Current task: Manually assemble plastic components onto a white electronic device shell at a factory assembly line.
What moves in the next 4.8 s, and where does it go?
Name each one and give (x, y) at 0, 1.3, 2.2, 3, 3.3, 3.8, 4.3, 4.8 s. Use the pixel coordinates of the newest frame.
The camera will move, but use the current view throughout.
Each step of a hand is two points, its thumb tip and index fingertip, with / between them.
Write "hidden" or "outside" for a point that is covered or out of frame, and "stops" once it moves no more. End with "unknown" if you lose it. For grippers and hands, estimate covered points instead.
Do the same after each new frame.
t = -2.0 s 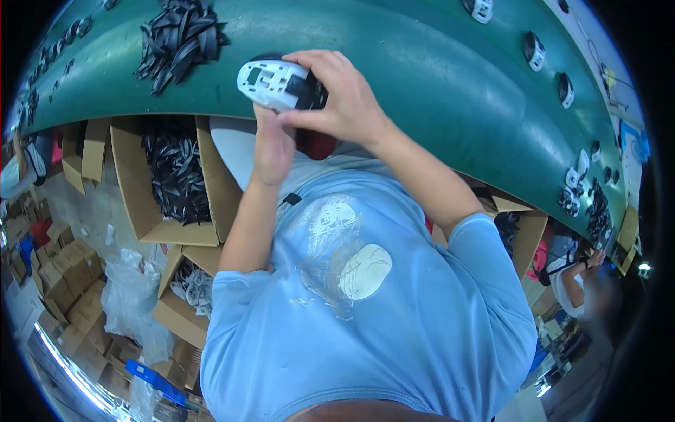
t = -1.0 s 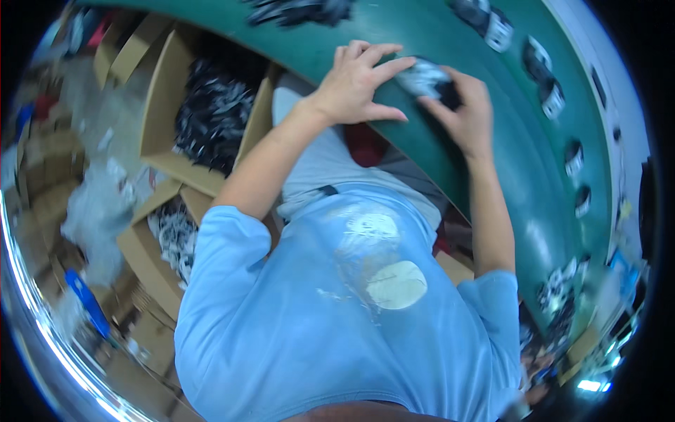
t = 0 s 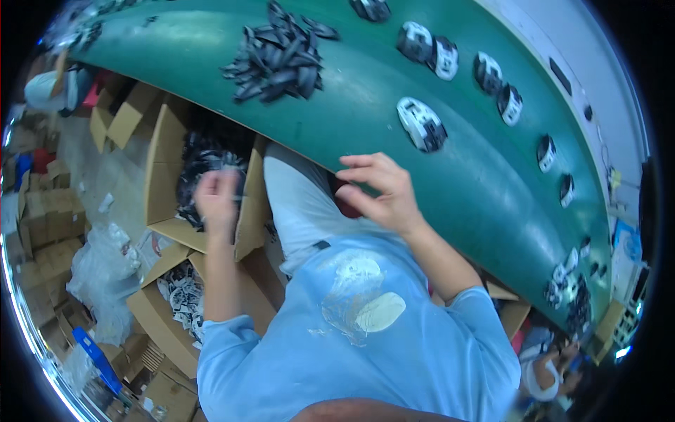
white and black mouse shell: (422, 124) (427, 167) (367, 188) (369, 193) (366, 189) (398, 149) (393, 145) (468, 118)
curved black plastic side strip: hidden (466, 137) (379, 181) (376, 180) (370, 173) (394, 160) (389, 156) (458, 126)
left hand: (234, 170)/(234, 179) (430, 193)/(434, 140) (371, 187)/(372, 167) (373, 188)/(373, 173) (365, 175)/(364, 172) (380, 157)/(393, 130) (377, 161)/(389, 125) (423, 149)/(417, 79)
right hand: (349, 188)/(350, 172) (452, 147)/(461, 133) (397, 196)/(394, 178) (391, 202)/(391, 179) (385, 196)/(387, 175) (404, 171)/(407, 132) (401, 169)/(406, 131) (462, 145)/(482, 119)

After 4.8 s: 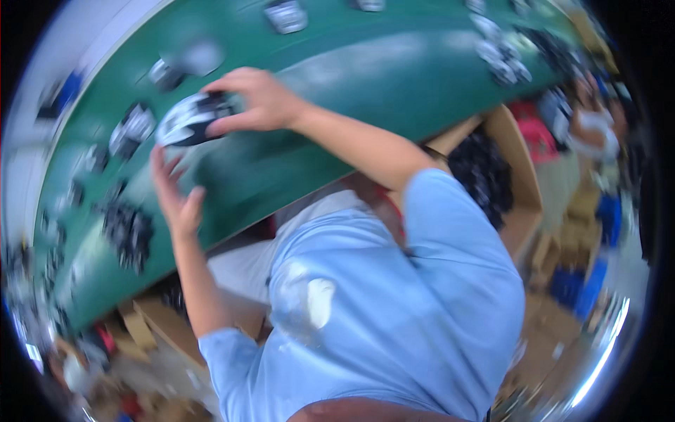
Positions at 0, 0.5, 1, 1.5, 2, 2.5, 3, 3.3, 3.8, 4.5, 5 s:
white and black mouse shell: (196, 118) (199, 139) hidden hidden hidden hidden hidden hidden hidden hidden hidden
curved black plastic side strip: (198, 134) (210, 152) hidden hidden hidden hidden hidden hidden hidden hidden hidden
bunch of black plastic panels: hidden hidden hidden hidden (462, 180) (455, 180) (457, 180) (457, 174) (459, 171) (465, 169) (475, 165)
left hand: (200, 187)/(158, 147) (196, 169)/(171, 138) (218, 163)/(203, 146) (338, 168)/(337, 137) (467, 167)/(452, 133) (460, 164)/(432, 130) (456, 176)/(434, 138) (470, 163)/(436, 141) (480, 168)/(451, 152) (484, 162)/(456, 160) (485, 172)/(468, 161)
right hand: (217, 136)/(209, 95) (221, 144)/(218, 101) (366, 87)/(384, 64) (484, 199)/(483, 208) (472, 193)/(484, 191) (472, 189)/(477, 189) (480, 181)/(475, 183) (479, 181)/(471, 180) (474, 179)/(465, 175) (482, 172)/(467, 171) (486, 167)/(479, 174)

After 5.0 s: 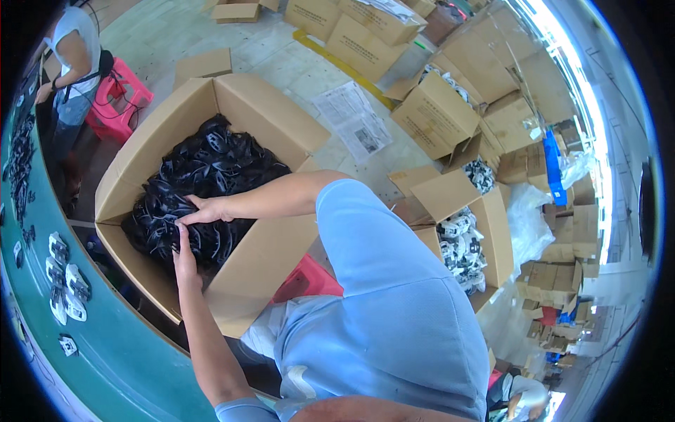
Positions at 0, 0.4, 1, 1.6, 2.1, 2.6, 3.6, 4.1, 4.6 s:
bunch of black plastic panels: (181, 224) (160, 209) (97, 265) (127, 367) (136, 351) (144, 358) (138, 358) (141, 347) (136, 347)
left hand: (181, 223)/(182, 226) (172, 219)/(165, 216) (92, 271)/(84, 263) (129, 374)/(127, 372) (162, 365)/(136, 367) (125, 378)/(109, 386) (132, 379)/(114, 384) (110, 358)/(99, 357) (91, 346)/(76, 347)
right hand: (175, 222)/(185, 195) (165, 219)/(168, 181) (79, 256)/(68, 220) (106, 381)/(93, 350) (93, 362)/(89, 340) (92, 328)/(80, 318) (143, 340)/(135, 335) (80, 283)/(87, 298) (85, 301)/(89, 308)

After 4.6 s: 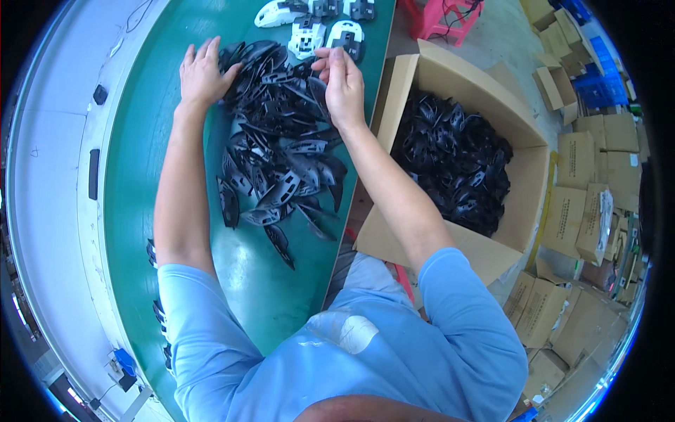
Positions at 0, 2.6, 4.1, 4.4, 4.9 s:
bunch of black plastic panels: (278, 127) hidden (293, 299) stops
curved black plastic side panel: hidden hidden hidden (276, 234) (225, 345)
left hand: (235, 60)/(220, 38) (451, 368)/(462, 368) (313, 273)/(309, 269) (314, 301)/(312, 298) (406, 387)/(411, 383)
right hand: (338, 49)/(316, 54) outside (272, 235)/(278, 201) (277, 245)/(272, 224) (231, 346)/(221, 342)

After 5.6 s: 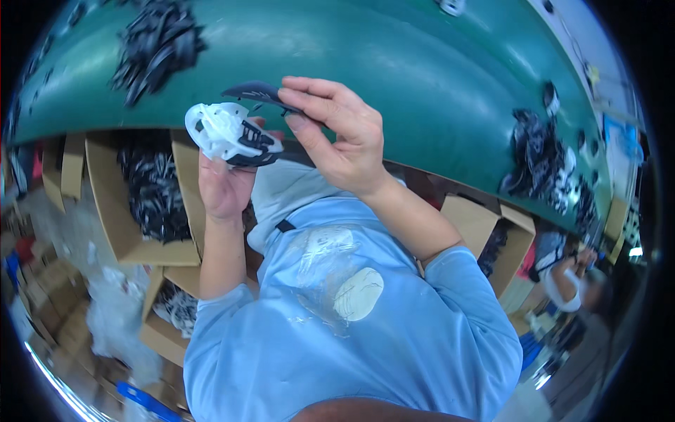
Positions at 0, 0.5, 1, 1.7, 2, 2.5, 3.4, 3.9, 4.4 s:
white and black mouse shell: (232, 135) (283, 108) (291, 111) (340, 73) (344, 69) (305, 89) (215, 125) (299, 132) (299, 136)
curved black plastic side panel: (264, 96) (315, 85) (308, 89) hidden hidden hidden hidden hidden hidden
curved black plastic side strip: hidden hidden hidden hidden hidden hidden outside (325, 102) (306, 111)
left hand: (211, 160)/(226, 113) (279, 132)/(271, 90) (282, 132)/(277, 94) (330, 95)/(330, 40) (343, 85)/(343, 45) (312, 117)/(295, 64) (181, 144)/(205, 104) (286, 132)/(279, 102) (245, 126)/(278, 107)
right hand: (287, 124)/(278, 100) (338, 113)/(336, 87) (326, 129)/(323, 96) (361, 85)/(357, 47) (347, 90)/(351, 48) (342, 29)/(337, 10) outside (346, 110)/(322, 93) (329, 136)/(314, 113)

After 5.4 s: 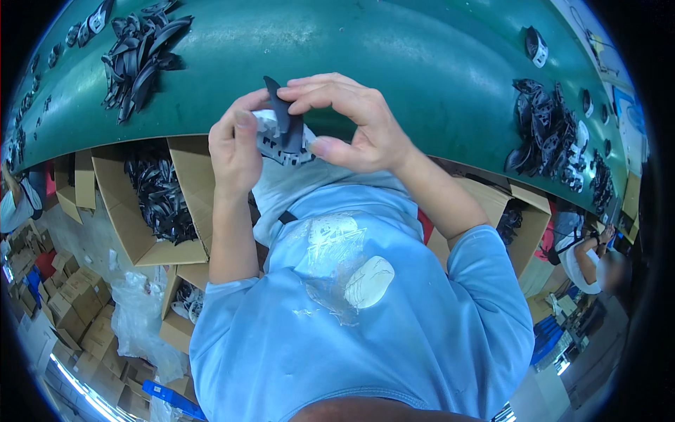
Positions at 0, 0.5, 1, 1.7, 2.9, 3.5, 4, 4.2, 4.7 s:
white and black mouse shell: (283, 137) (280, 128) (276, 128) (259, 122) outside outside outside outside hidden
curved black plastic side strip: (285, 112) (286, 106) (278, 111) (270, 110) hidden hidden hidden hidden hidden
left hand: (246, 110)/(272, 94) (277, 116)/(273, 92) (210, 123)/(249, 89) (229, 91)/(240, 92) (179, 172)/(167, 168) (225, 280)/(224, 283) (348, 99)/(338, 96) (350, 103)/(339, 99) (224, 223)/(217, 224)
right hand: (312, 131)/(303, 114) (298, 120)/(291, 97) (310, 122)/(300, 100) (288, 127)/(276, 96) outside (451, 6)/outside (515, 64)/(517, 53) (550, 106)/(553, 102) (526, 85)/(529, 79)

